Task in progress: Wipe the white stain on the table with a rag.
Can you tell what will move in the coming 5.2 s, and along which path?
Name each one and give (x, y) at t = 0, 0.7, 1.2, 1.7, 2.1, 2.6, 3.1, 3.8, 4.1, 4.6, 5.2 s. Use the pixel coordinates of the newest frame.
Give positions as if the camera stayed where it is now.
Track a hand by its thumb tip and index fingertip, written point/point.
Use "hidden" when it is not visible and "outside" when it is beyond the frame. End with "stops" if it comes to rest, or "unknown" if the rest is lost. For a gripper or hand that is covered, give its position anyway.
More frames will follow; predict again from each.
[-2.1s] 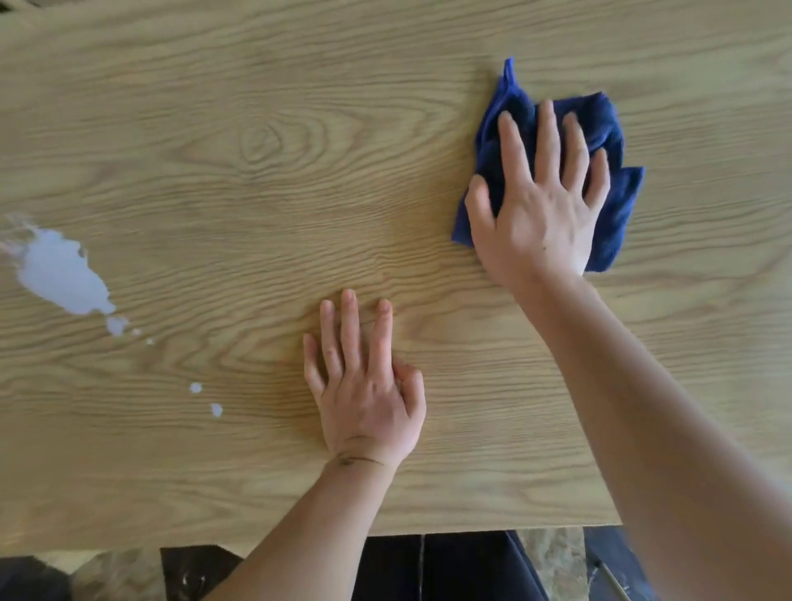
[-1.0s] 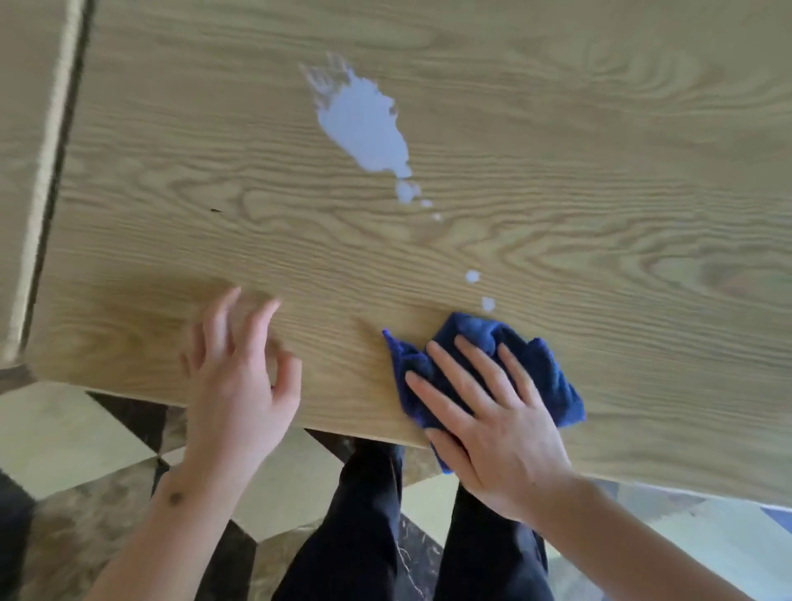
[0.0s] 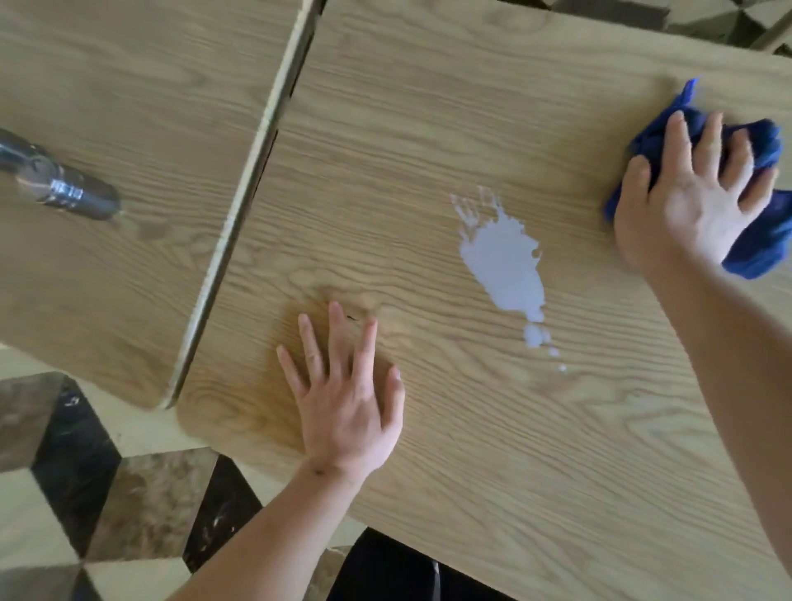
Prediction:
blue rag: (705, 183) (516, 304) (527, 272) (715, 310) (529, 494) (661, 198) (481, 477) (672, 160) (464, 419) (728, 311) (313, 146)
left hand: (393, 372)/(368, 318) (385, 376)/(353, 331) (387, 378)/(358, 325) (384, 379)/(358, 327) (378, 381)/(357, 331) (381, 377)/(356, 329) (366, 372)/(353, 325) (369, 373)/(356, 324) (366, 367)/(357, 328) (366, 370)/(356, 330) (381, 388)/(345, 329)
right hand: (647, 161)/(686, 119) (455, 330)/(468, 280) (466, 303)/(470, 257) (647, 300)/(695, 257) (461, 484)/(501, 440) (587, 197)/(611, 159) (425, 518)/(423, 460) (606, 137)/(642, 105) (403, 435)/(420, 387) (667, 277)/(719, 247) (257, 179)/(265, 140)

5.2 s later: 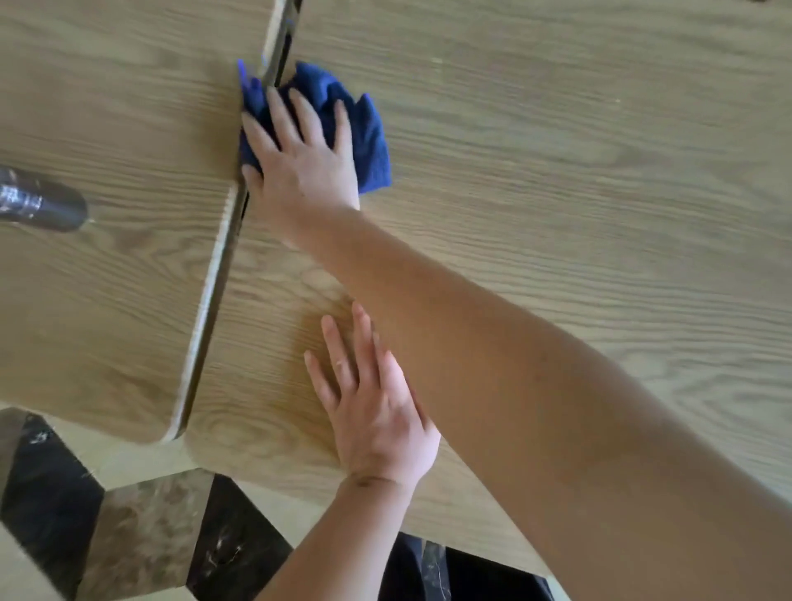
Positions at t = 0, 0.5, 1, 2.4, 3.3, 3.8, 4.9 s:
blue rag: (313, 130) (739, 204) (511, 350) outside outside outside outside
left hand: (413, 390)/(369, 330) (406, 370)/(383, 324) (405, 371)/(388, 332) outside outside outside outside
right hand: (254, 172)/(257, 127) (662, 205)/(705, 161) (449, 366)/(466, 318) outside outside outside outside

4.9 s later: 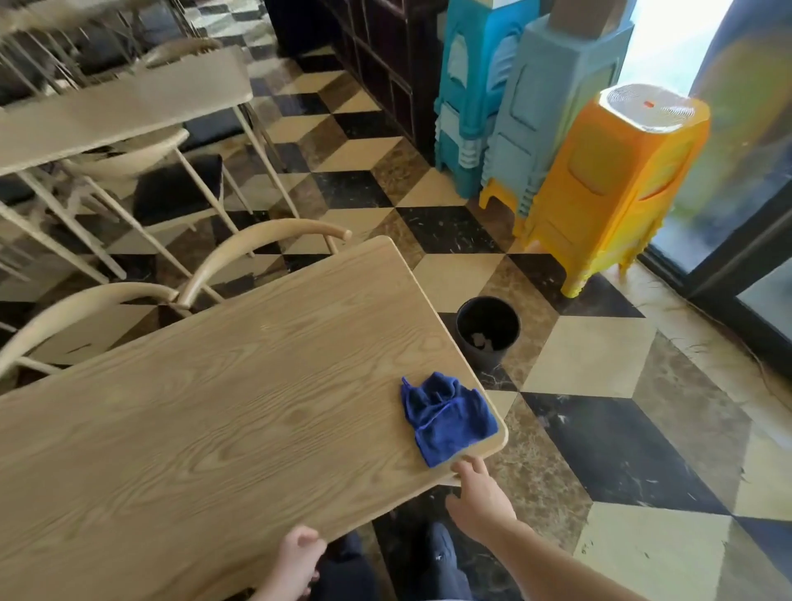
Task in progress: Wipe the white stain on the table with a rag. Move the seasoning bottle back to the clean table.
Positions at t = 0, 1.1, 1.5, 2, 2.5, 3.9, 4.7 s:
left hand: (320, 558)/(318, 553) outside outside outside outside outside outside
right hand: (457, 496)/(454, 465) outside outside outside outside outside outside

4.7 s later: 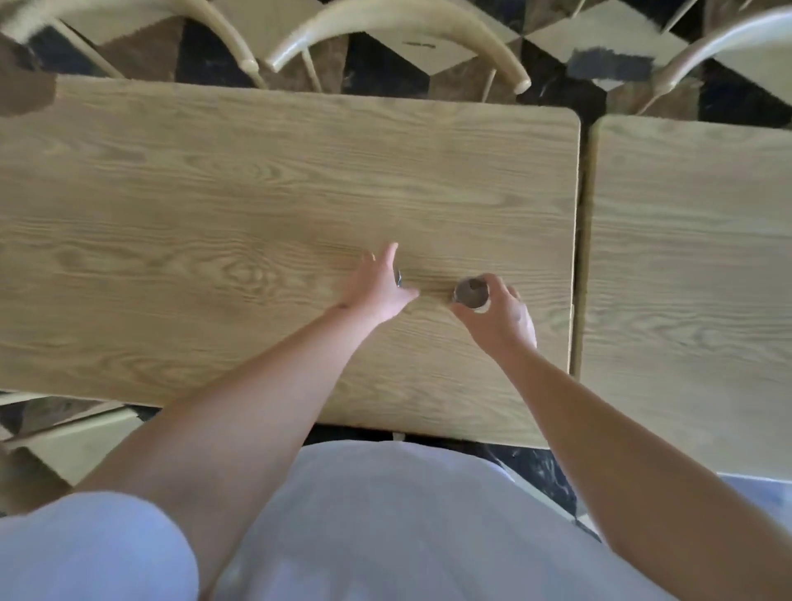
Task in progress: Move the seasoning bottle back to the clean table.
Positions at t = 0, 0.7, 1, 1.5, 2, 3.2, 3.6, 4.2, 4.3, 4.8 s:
metal seasoning shaker with large holes: (395, 278) (367, 340) (381, 322) (446, 404) (585, 536) outside outside outside outside outside
metal seasoning shaker with small holes: (470, 295) (479, 388) (484, 456) (597, 584) outside outside outside outside outside outside
left hand: (416, 291)/(394, 250) (382, 355)/(377, 330) (396, 345)/(394, 321) (459, 432)/(458, 409) (588, 570)/(601, 543) outside outside outside outside outside
right hand: (451, 304)/(474, 282) (454, 393)/(482, 390) (468, 466)/(487, 453) (578, 589)/(610, 580) outside outside outside outside outside outside

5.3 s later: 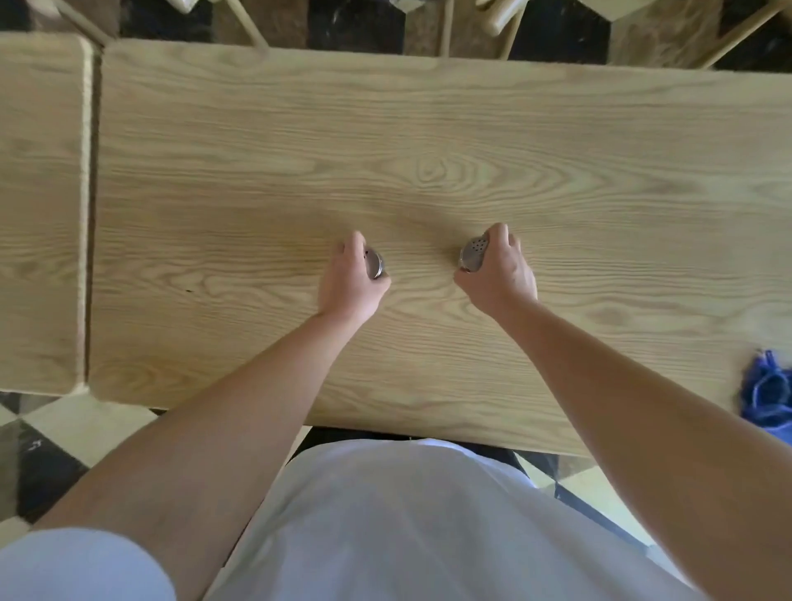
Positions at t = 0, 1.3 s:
metal seasoning shaker with large holes: (372, 263) (374, 230)
left hand: (381, 275)/(364, 255) (387, 248)/(373, 223)
right hand: (461, 275)/(486, 247) (457, 253)/(490, 239)

